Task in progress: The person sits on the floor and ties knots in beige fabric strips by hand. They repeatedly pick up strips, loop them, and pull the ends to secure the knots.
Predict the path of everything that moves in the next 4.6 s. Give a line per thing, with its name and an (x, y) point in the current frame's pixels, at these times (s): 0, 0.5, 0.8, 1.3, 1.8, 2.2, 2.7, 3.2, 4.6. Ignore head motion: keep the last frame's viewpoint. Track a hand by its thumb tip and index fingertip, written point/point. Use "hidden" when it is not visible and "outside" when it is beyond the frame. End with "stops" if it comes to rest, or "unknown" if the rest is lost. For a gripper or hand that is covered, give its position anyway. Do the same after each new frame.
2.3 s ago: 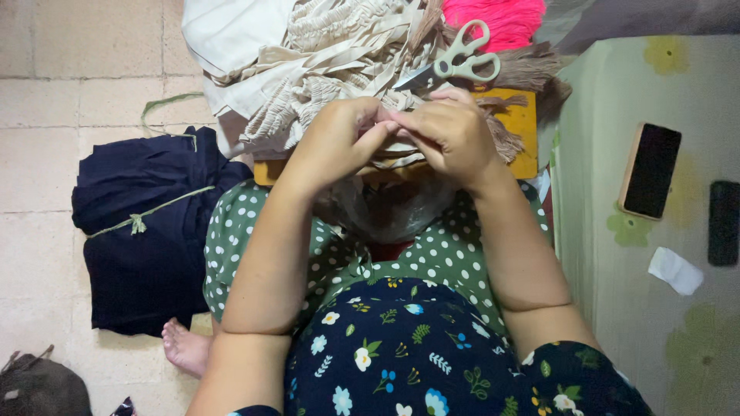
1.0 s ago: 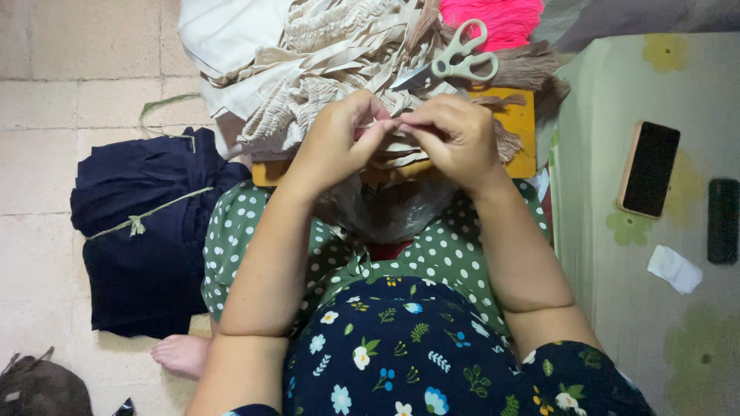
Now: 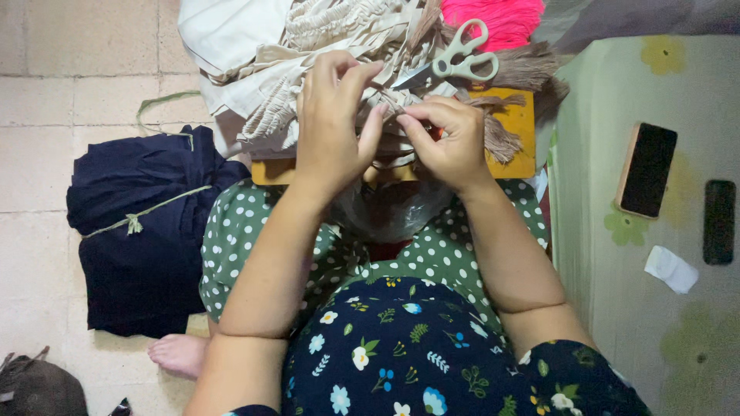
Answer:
beige fabric strip with brown tassel: (392, 110) (388, 125) (389, 143) (389, 129) (392, 135) (394, 137) (373, 112) (373, 112) (362, 112)
left hand: (383, 107)/(377, 69) (386, 110)/(400, 108) (396, 129)/(407, 138) (389, 126)/(401, 143) (392, 130)/(393, 142) (397, 136)/(387, 148) (365, 118)/(368, 125) (367, 113)/(365, 121) (356, 111)/(358, 123)
right hand: (401, 116)/(403, 114) (391, 133)/(393, 128) (384, 136)/(380, 107) (389, 128)/(390, 107) (393, 128)/(393, 125) (399, 133)/(400, 133) (396, 71)/(404, 65) (412, 64)/(416, 70) (420, 70)/(396, 43)

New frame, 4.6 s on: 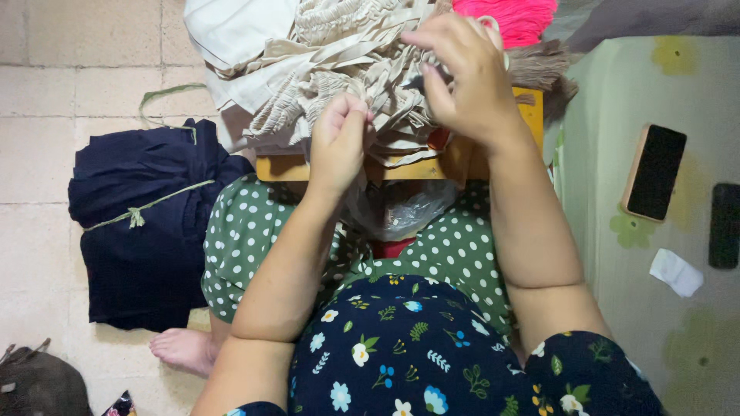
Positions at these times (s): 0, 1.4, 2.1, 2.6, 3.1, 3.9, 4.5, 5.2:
beige fabric strip with brown tassel: (369, 110) (398, 140) (368, 113) (370, 112) (401, 116) (413, 132) (387, 122) (386, 119)
left hand: (363, 108)/(365, 121) (396, 134)/(387, 148) (362, 111)/(361, 120) (364, 104)/(365, 113) (400, 117)/(395, 128) (400, 117)/(405, 126) (380, 102)/(386, 106) (376, 107)/(382, 111)
right hand: (430, 68)/(406, 40) (407, 136)/(407, 135) (446, 67)/(443, 68) (430, 83)/(433, 85) (414, 85)/(410, 101) (396, 143)/(396, 139) (386, 128)/(400, 116) (390, 121)/(389, 116)

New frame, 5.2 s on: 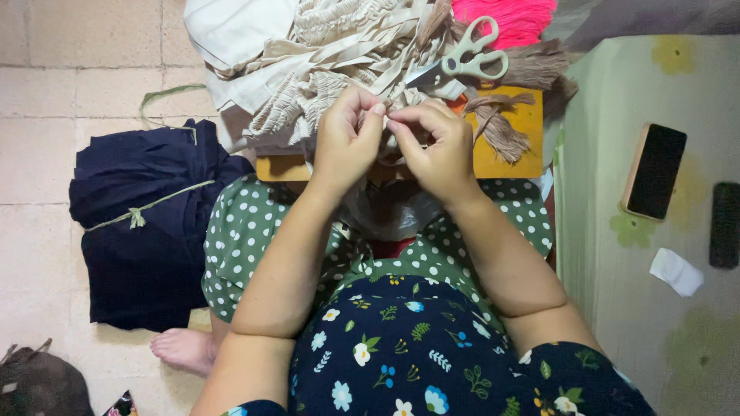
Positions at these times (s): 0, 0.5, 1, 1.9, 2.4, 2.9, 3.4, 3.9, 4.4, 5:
beige fabric strip with brown tassel: (385, 118) (406, 131) (402, 119) (417, 137) (394, 122) (420, 135) (401, 119) (406, 108) (406, 108) (407, 136)
left hand: (375, 106)/(381, 110) (401, 137)/(400, 136) (391, 116)/(395, 122) (408, 126)/(405, 131) (386, 115)/(390, 122) (408, 128)/(410, 136) (396, 115)/(401, 121) (390, 112)/(399, 97) (399, 112)/(391, 116) (407, 133)/(407, 131)
right hand: (389, 120)/(388, 115) (402, 113)/(402, 117) (392, 136)/(410, 112) (409, 138)/(398, 132) (395, 132)/(397, 122) (406, 141)/(403, 139) (401, 129)/(407, 118) (424, 101)/(424, 105) (418, 97)/(418, 99) (415, 118)/(415, 120)

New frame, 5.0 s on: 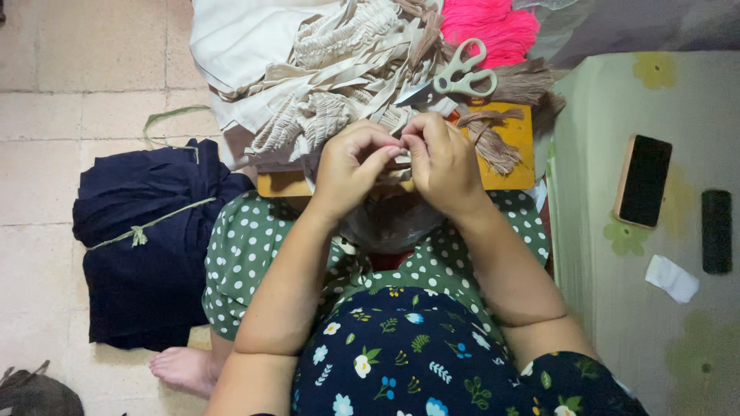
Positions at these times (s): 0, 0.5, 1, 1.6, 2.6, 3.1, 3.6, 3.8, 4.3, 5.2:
beige fabric strip with brown tassel: (401, 150) (401, 145) (395, 156) (392, 157) (400, 142) (385, 157) (390, 147) (392, 150) (395, 140) (391, 144)
left hand: (401, 147)/(401, 146) (401, 145)/(402, 143) (398, 145)/(397, 144) (393, 141)/(395, 143) (381, 142)/(388, 145) (390, 134)/(398, 135) (390, 137)/(392, 134) (396, 139)/(397, 135) (399, 137)/(395, 136) (386, 131)/(387, 136)
right hand: (408, 133)/(408, 135) (401, 142)/(402, 132) (401, 145)/(407, 145) (398, 149)/(398, 146) (420, 121)/(424, 132) (412, 137)/(414, 145) (397, 136)/(401, 131) stops

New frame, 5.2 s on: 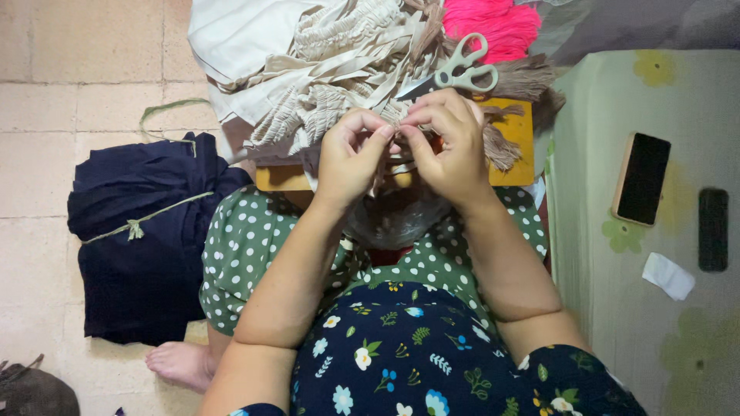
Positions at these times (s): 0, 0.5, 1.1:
left hand: (388, 126)/(389, 130) (396, 141)/(382, 124) (396, 157)/(387, 127)
right hand: (400, 128)/(406, 127) (417, 119)/(422, 120) (401, 144)/(401, 138)

